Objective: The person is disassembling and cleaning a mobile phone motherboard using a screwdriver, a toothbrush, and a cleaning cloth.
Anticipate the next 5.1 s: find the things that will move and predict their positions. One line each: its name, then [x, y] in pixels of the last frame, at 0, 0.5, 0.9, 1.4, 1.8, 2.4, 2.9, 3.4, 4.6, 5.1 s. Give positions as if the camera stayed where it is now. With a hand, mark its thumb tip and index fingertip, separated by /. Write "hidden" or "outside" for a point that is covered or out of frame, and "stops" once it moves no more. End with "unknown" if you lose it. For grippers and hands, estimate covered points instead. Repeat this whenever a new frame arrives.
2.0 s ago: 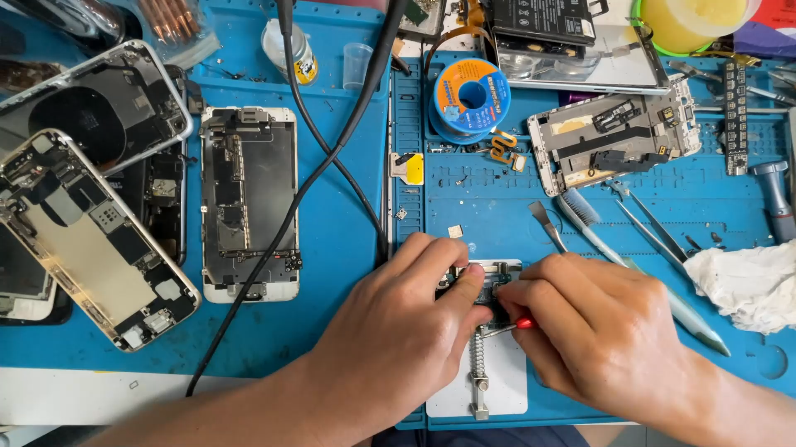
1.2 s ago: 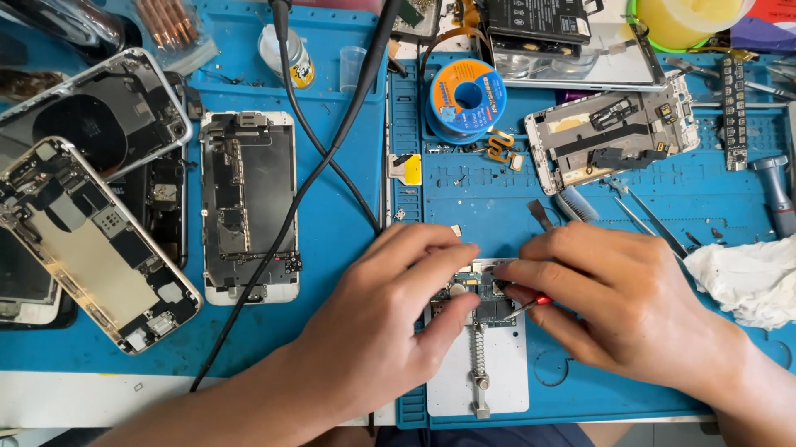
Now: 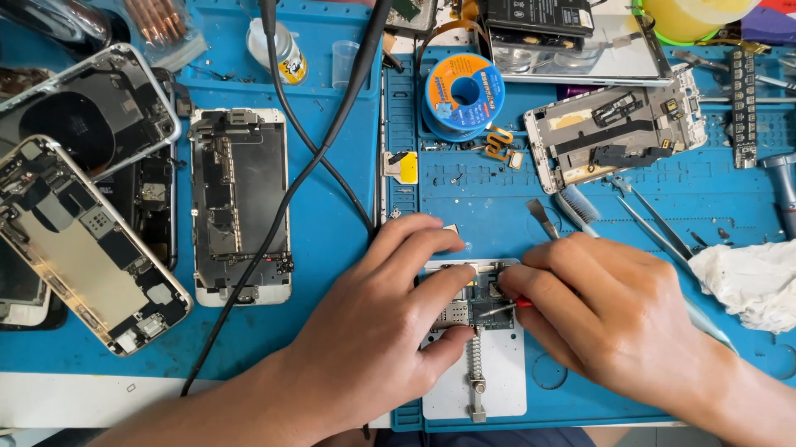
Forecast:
red-handled precision screwdriver: [522, 303] [542, 276] [517, 301] [517, 298] [554, 274] [534, 285] [585, 265] [584, 292] [588, 309] [584, 293]
tiny metal board component: hidden hidden hidden hidden hidden hidden [531, 289] [525, 310] [525, 304] [525, 317]
left hand: [466, 329]/[467, 276] [463, 326]/[469, 275] [468, 327]/[469, 277] [471, 332]/[472, 271] [468, 328]/[471, 275] [474, 328]/[475, 275] [502, 343]/[506, 283] [525, 316]/[518, 314] [522, 317]/[515, 312] [523, 320]/[513, 326]
right hand: [517, 298]/[512, 276] [537, 262]/[492, 263] [511, 290]/[522, 292] [509, 298]/[513, 271] [514, 273]/[495, 264] [521, 293]/[512, 285] [543, 287]/[542, 299] [533, 312]/[527, 318] [541, 313]/[528, 300] [533, 321]/[517, 318]

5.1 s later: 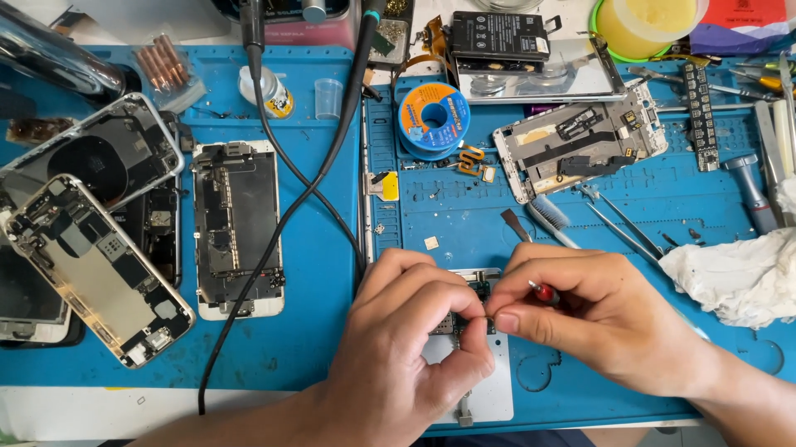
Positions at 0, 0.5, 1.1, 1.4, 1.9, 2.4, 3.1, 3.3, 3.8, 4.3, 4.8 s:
red-handled precision screwdriver: [545, 293] [543, 294] [558, 302] [562, 299] [557, 318] [552, 332] [555, 327] [552, 333] [559, 341] [559, 309] [556, 308]
tiny metal board component: [489, 317] [486, 311] [501, 331] [505, 331] [505, 338] [502, 335] [501, 327] [500, 328] [508, 328] stops
left hand: [484, 319]/[473, 323] [485, 313]/[476, 314] [500, 346]/[489, 335] [511, 338]/[499, 323] [510, 342]/[494, 336] [503, 340]/[491, 337] [496, 335]/[491, 332] [500, 337]/[491, 334] [512, 344]/[507, 335] [494, 349]/[492, 332] [507, 337]/[501, 328]
right hand: [498, 321]/[487, 319] [496, 314]/[487, 307] [510, 335]/[512, 341] [512, 334]/[519, 335] [509, 340]/[510, 335] [510, 344]/[511, 330] [514, 338]/[515, 320] [516, 346]/[514, 324] [514, 334]/[519, 316] [507, 339]/[511, 340] [506, 331]/[517, 336]

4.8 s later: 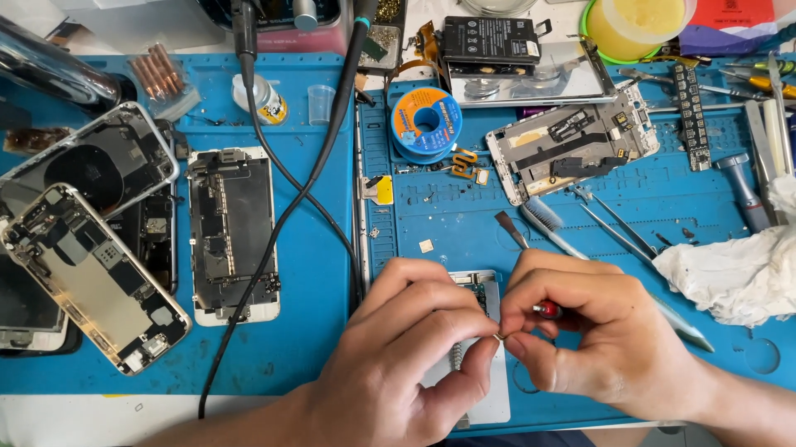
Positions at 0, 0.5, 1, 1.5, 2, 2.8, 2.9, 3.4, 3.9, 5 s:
red-handled precision screwdriver: [549, 310] [549, 322] [568, 351] [564, 344] [543, 324] [555, 355] [558, 354] [559, 317] [552, 306] [554, 328]
left hand: [498, 340]/[492, 332] [500, 345]/[491, 336] [498, 353]/[499, 335] [485, 346]/[480, 336] [478, 364]/[477, 347] [502, 351]/[500, 339] [499, 340]/[499, 334] [485, 333]/[474, 333] [494, 332]/[486, 325] [506, 357]/[510, 334]
right hand: [500, 334]/[511, 339] [505, 335]/[511, 328] [516, 338]/[520, 315] [511, 342]/[507, 323] [500, 344]/[505, 332] [506, 326]/[515, 318] [505, 327]/[515, 319] [494, 335]/[494, 328] [496, 327]/[504, 330] [512, 331]/[518, 315]

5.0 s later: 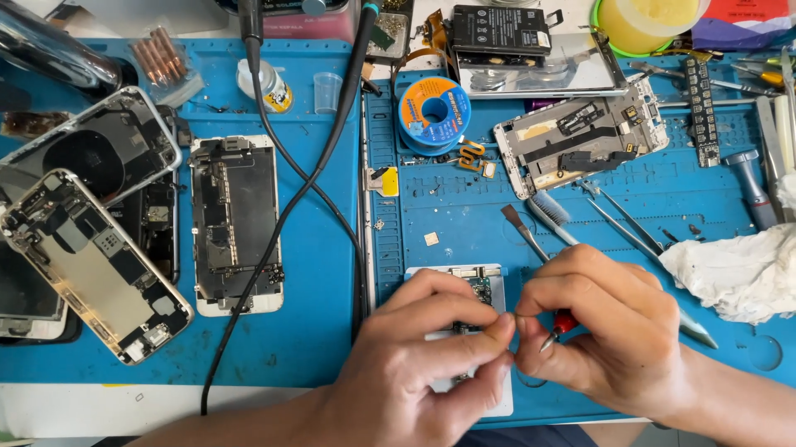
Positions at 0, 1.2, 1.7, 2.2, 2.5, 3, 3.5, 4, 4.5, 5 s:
red-handled precision screwdriver: [563, 323] [567, 257] [540, 288] [531, 290] [531, 290] [555, 287] [522, 303] [553, 283] [586, 262] [633, 222]
left hand: [514, 352]/[520, 328] [428, 256]/[423, 258] [423, 255]/[453, 232] [472, 315]/[469, 298] [475, 312]/[471, 295] [474, 313]/[469, 294] [474, 319]/[464, 286] [472, 319]/[466, 276] [481, 332]/[475, 282] [439, 288]/[477, 300]
right hand: [522, 325]/[526, 310] [564, 272]/[514, 229] [551, 303]/[526, 287] [551, 308]/[522, 292] [534, 309]/[513, 294] [523, 309]/[506, 297] [540, 323]/[508, 303] [560, 324]/[504, 304] [591, 274]/[554, 246] [641, 240]/[629, 210]

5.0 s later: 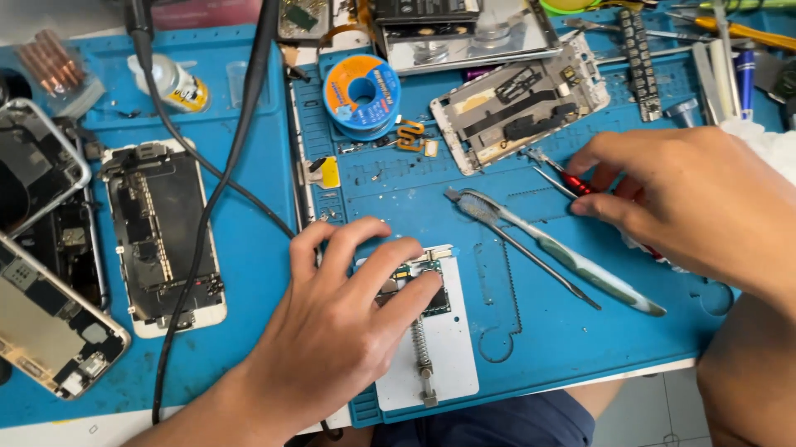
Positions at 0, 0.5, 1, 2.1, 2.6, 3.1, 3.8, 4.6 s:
red-handled precision screwdriver: [580, 186] [631, 164] [616, 154] [616, 154] [616, 154] [616, 154] [612, 148] hidden
thick black cable: [226, 178] [226, 178] [226, 178] [268, 126] [244, 185] [237, 189] stops
left hand: [384, 278]/[422, 286] [413, 283]/[426, 283] [393, 305]/[380, 264] [269, 138]/[260, 119] [302, 182]/[241, 124] [388, 301]/[410, 277] [387, 273]/[393, 288] [387, 298]/[408, 278]
right hand: [590, 204]/[577, 175] [612, 177]/[610, 149] [590, 178]/[610, 145] [592, 175]/[599, 126] [614, 180]/[597, 123] [600, 165]/[599, 123] [608, 170]/[619, 134] [505, 298]/[454, 281]

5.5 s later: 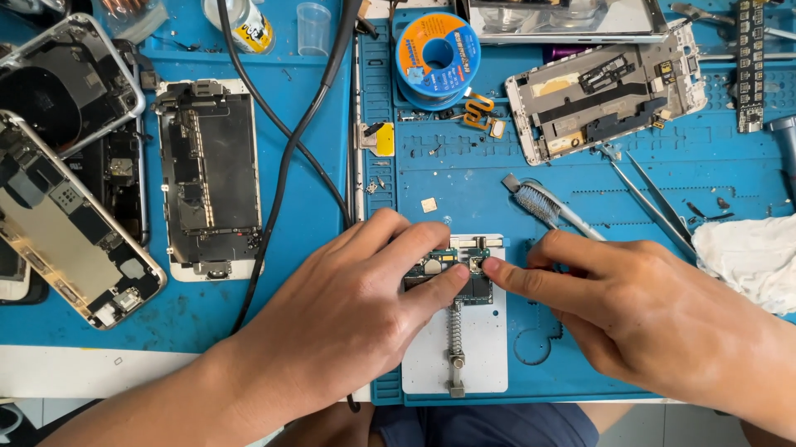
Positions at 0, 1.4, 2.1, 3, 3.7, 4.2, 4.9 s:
red-handled precision screwdriver: hidden [550, 255] [540, 281] [546, 278] [543, 283] [547, 287] [514, 289]
left hand: [417, 286]/[458, 262] [482, 389]/[462, 322] [480, 407]/[472, 287] [485, 388]/[456, 279] [480, 400]/[459, 286] [491, 411]/[487, 288] [470, 389]/[452, 297]
right hand: [558, 296]/[485, 266] [528, 303]/[532, 256] [565, 302]/[522, 279] [571, 297]/[527, 271] [567, 300]/[524, 274] [569, 306]/[526, 274] [549, 309]/[504, 285]

